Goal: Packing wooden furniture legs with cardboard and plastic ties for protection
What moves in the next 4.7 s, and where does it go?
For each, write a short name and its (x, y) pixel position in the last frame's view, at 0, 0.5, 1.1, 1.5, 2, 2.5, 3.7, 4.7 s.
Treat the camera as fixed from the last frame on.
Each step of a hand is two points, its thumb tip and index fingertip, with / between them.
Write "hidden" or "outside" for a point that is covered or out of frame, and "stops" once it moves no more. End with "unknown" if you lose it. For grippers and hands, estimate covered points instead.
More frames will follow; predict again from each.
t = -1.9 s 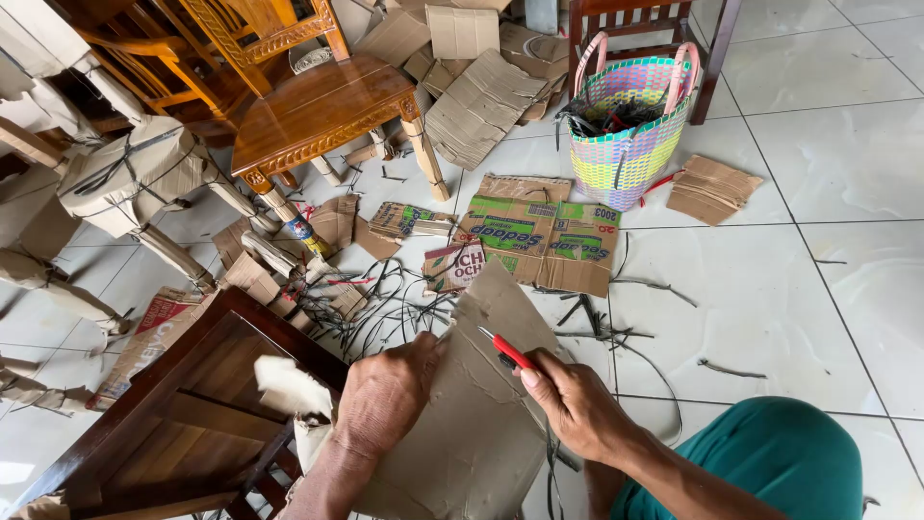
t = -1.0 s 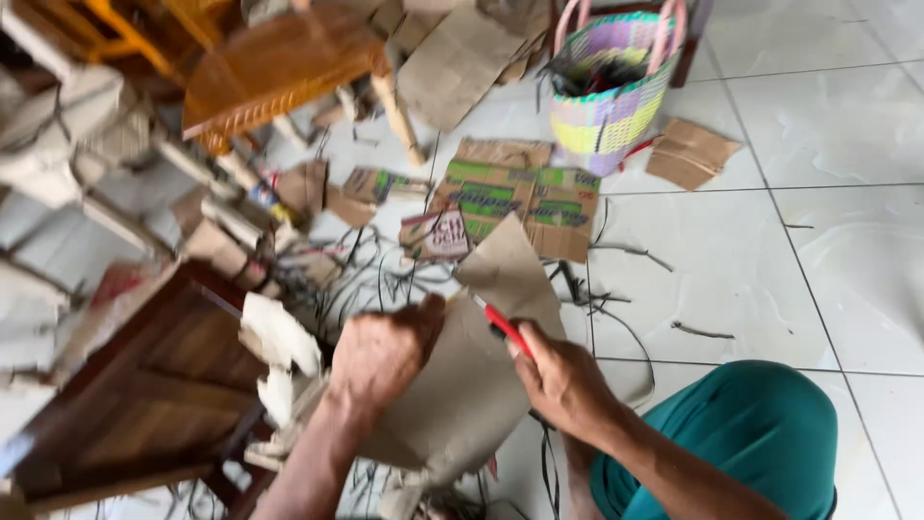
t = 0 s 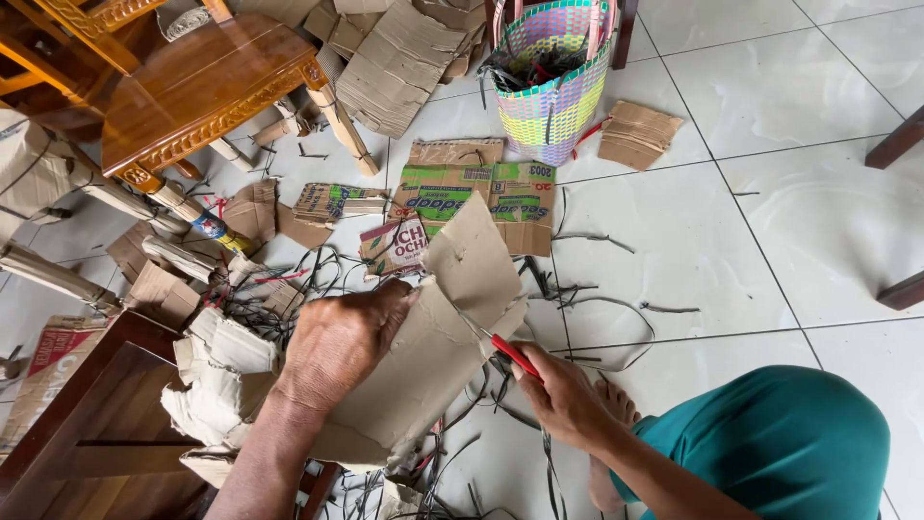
red utility knife: (513, 355) (501, 350) (514, 355) (518, 359) (532, 357) (536, 351) (541, 379) (590, 292)
large plain cardboard sheet: (411, 361) (413, 368) (398, 361) (423, 364) (413, 344) (438, 336) (400, 322) (420, 375)
left hand: (410, 302)/(404, 298) (412, 288)/(416, 272) (387, 283)/(377, 270) (415, 276)/(413, 260) (431, 281)/(426, 271) (449, 275)/(438, 262) (351, 236)/(371, 227) (331, 284)/(323, 299)
right hand: (517, 371)/(505, 350) (509, 370)/(504, 352) (512, 378)/(513, 380) (513, 381)/(505, 374) (530, 376)/(522, 385) (549, 371)/(533, 365) (542, 395)/(545, 396) (562, 297)/(573, 295)

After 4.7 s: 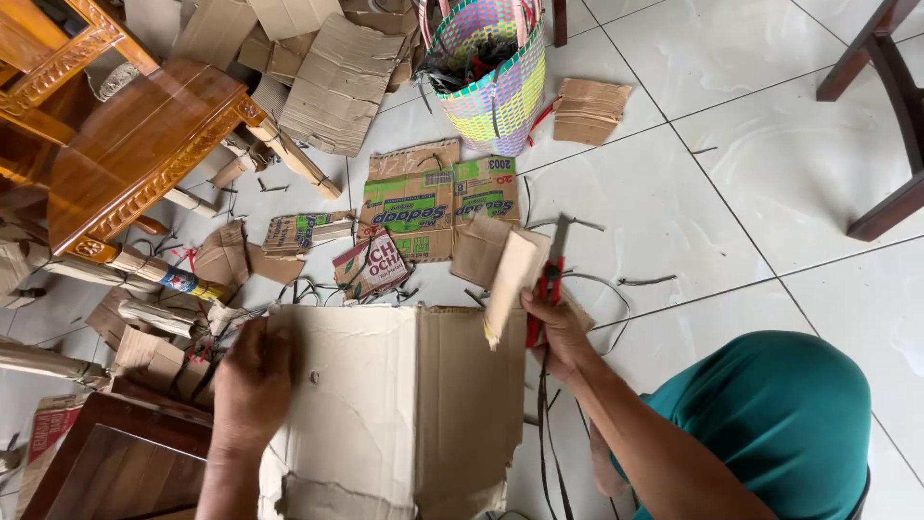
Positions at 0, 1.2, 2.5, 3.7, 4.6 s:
red utility knife: (549, 286) (622, 296) (617, 299) (568, 330) (573, 256)
large plain cardboard sheet: (390, 404) (469, 389) (408, 396) (435, 381) (419, 403)
left hand: (280, 333)/(276, 349) (430, 329)/(425, 319) (331, 358)/(338, 357) (333, 335)/(318, 320) (350, 389)/(336, 369)
right hand: (522, 296)/(534, 292) (616, 311)/(609, 287) (632, 306)/(633, 307) (552, 338)/(530, 350) (561, 239)/(554, 260)

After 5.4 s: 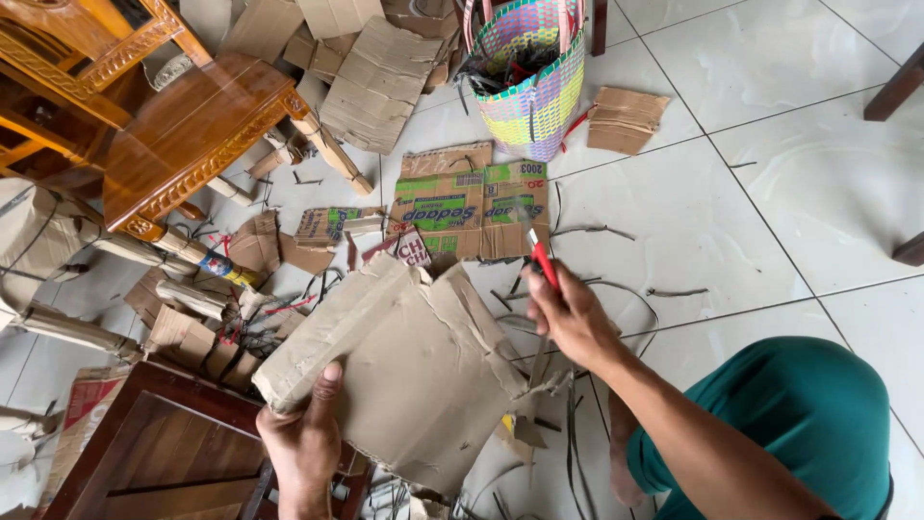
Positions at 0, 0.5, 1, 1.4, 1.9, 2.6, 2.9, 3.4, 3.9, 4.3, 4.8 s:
red utility knife: (543, 263) (491, 307) (543, 321) (528, 338) (552, 315) (550, 385) (529, 384) (597, 344) (547, 348) (551, 374) (538, 413)
large plain cardboard sheet: (404, 376) (416, 371) (374, 356) (423, 364) (464, 351) (412, 353) (423, 344) (367, 345) (432, 359) (469, 403) (467, 394)
yellow printed cardboard scrap: hidden hidden hidden hidden (516, 428) (489, 394) (496, 407) (526, 359) (566, 325) stops
left hand: (336, 371)/(326, 355) (354, 377)/(345, 371) (270, 347)/(287, 378) (356, 335)/(372, 342) (447, 387)/(456, 372) (451, 358)/(456, 362) (463, 361)/(466, 372) (410, 364)/(416, 365) (449, 378)/(434, 361) (502, 414)/(504, 405) (499, 407)/(485, 397)
right hand: (534, 282)/(521, 279) (493, 331)/(506, 338) (528, 337)/(515, 338) (501, 376)/(530, 364) (522, 335)/(546, 341) (570, 391)/(572, 390) (557, 380)/(538, 370) (629, 351)/(639, 362) (522, 355)/(539, 384) (530, 386)/(539, 397) (547, 416)/(544, 438)

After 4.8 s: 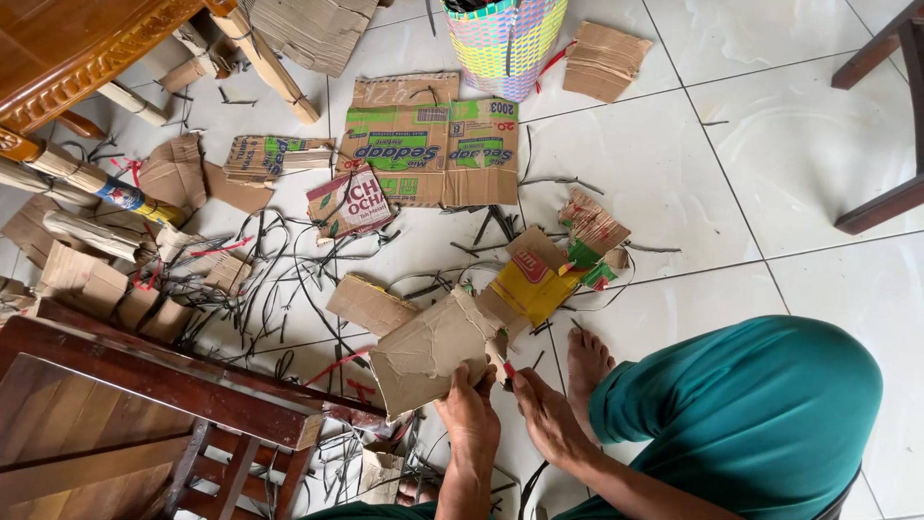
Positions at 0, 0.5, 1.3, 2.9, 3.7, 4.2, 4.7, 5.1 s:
red utility knife: (507, 373) (510, 366) (505, 372) (506, 302) (550, 273) (577, 295) (543, 248) (539, 247)
large plain cardboard sheet: (430, 351) (431, 349) (420, 345) (458, 370) (468, 308) (383, 316) (350, 283) (349, 293)
left hand: (465, 365)/(449, 354) (472, 370)/(474, 372) (457, 361)/(454, 354) (502, 389)/(507, 393) (422, 404)/(441, 368) (306, 299)/(310, 297) (301, 297)/(302, 284) (283, 299)/(294, 321)
right hand: (517, 377)/(511, 397) (514, 369)/(509, 388) (513, 375)/(503, 361) (517, 317)/(496, 314) (522, 300)/(522, 294) (556, 306)/(559, 316) (521, 274)/(520, 239) (532, 280)/(522, 262)

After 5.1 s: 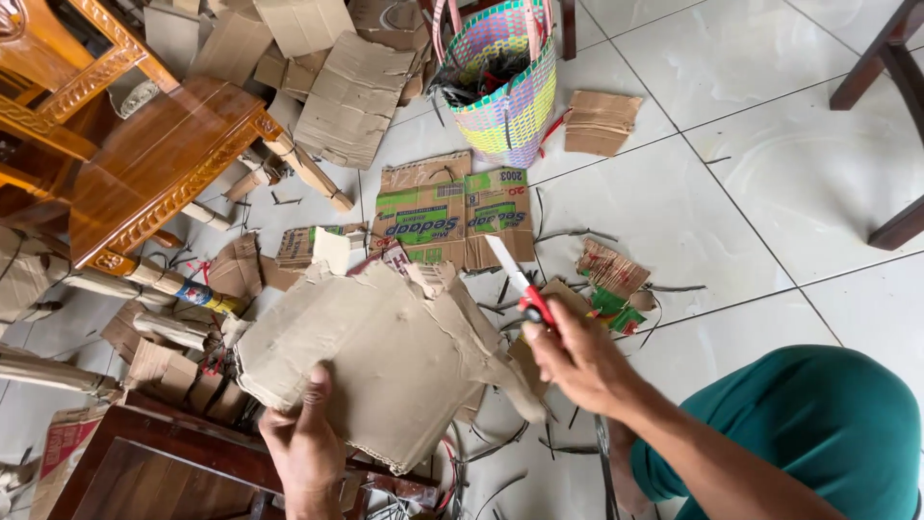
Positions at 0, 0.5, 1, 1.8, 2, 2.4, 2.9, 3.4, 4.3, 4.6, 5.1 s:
red utility knife: (534, 303) (476, 313) (478, 326) (496, 378) (490, 375) (566, 349) (508, 374) (509, 368) (552, 357) (574, 485) hidden
large plain cardboard sheet: (375, 361) (420, 361) (453, 428) (469, 397) (472, 399) (435, 376) (438, 396) (440, 405) (386, 457) outside outside
left hand: (320, 372)/(330, 390) (359, 392)/(238, 381) (454, 362)/(444, 376) (436, 379)/(445, 356) (439, 379)/(440, 398) (367, 388)/(374, 395) (388, 391)/(392, 389) (401, 395)/(402, 396) (325, 433)/(316, 426) outside outside
right hand: (531, 334)/(523, 318) (466, 344)/(472, 336) (468, 356)/(463, 346) (493, 397)/(503, 382) (494, 390)/(508, 372) (567, 369)/(573, 349) (509, 389)/(526, 376) (512, 385)/(521, 367) (548, 370)/(558, 384) (561, 465)/(552, 459) outside

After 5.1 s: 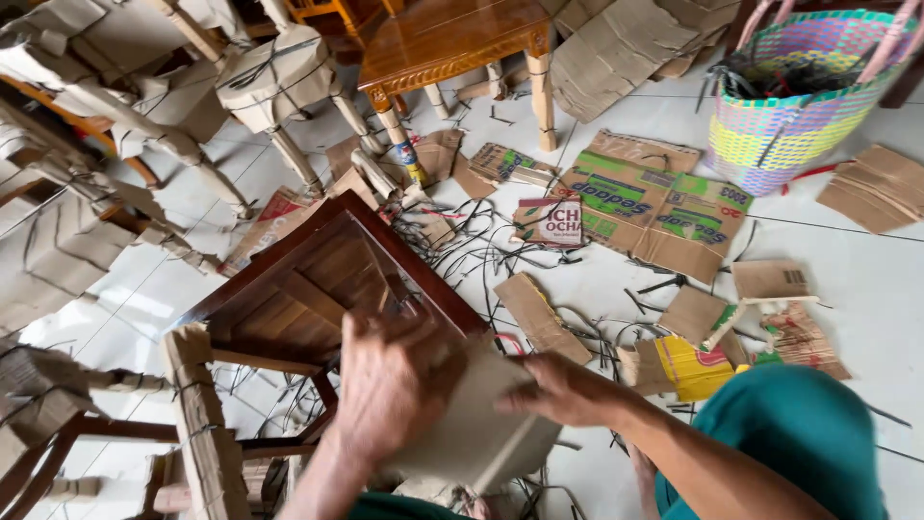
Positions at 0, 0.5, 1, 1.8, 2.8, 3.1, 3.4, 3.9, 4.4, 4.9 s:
large plain cardboard sheet: (476, 419) (449, 321) (419, 283) (444, 320) (521, 351) (521, 351) (469, 338) (461, 279) (425, 266) (422, 263)
creased cardboard strip: hidden hidden hidden hidden (588, 332) (554, 240) (666, 273) (666, 273) hidden hidden
left hand: (459, 342)/(450, 338) (372, 270)/(338, 283) (386, 286)/(390, 303) (348, 264)/(360, 272) (499, 288)/(482, 316) (451, 286)/(461, 305) (377, 279)/(396, 297) (368, 254)/(372, 271) (388, 272)/(391, 278) (397, 289)/(399, 298)
right hand: (499, 406)/(485, 380) (454, 269)/(467, 254) (422, 242)/(440, 208) (490, 298)/(496, 299) (485, 289)/(508, 284) (551, 197)/(555, 208) (612, 184)/(616, 173) (484, 237)/(492, 231) (436, 220)/(446, 212) (424, 236)/(418, 208)

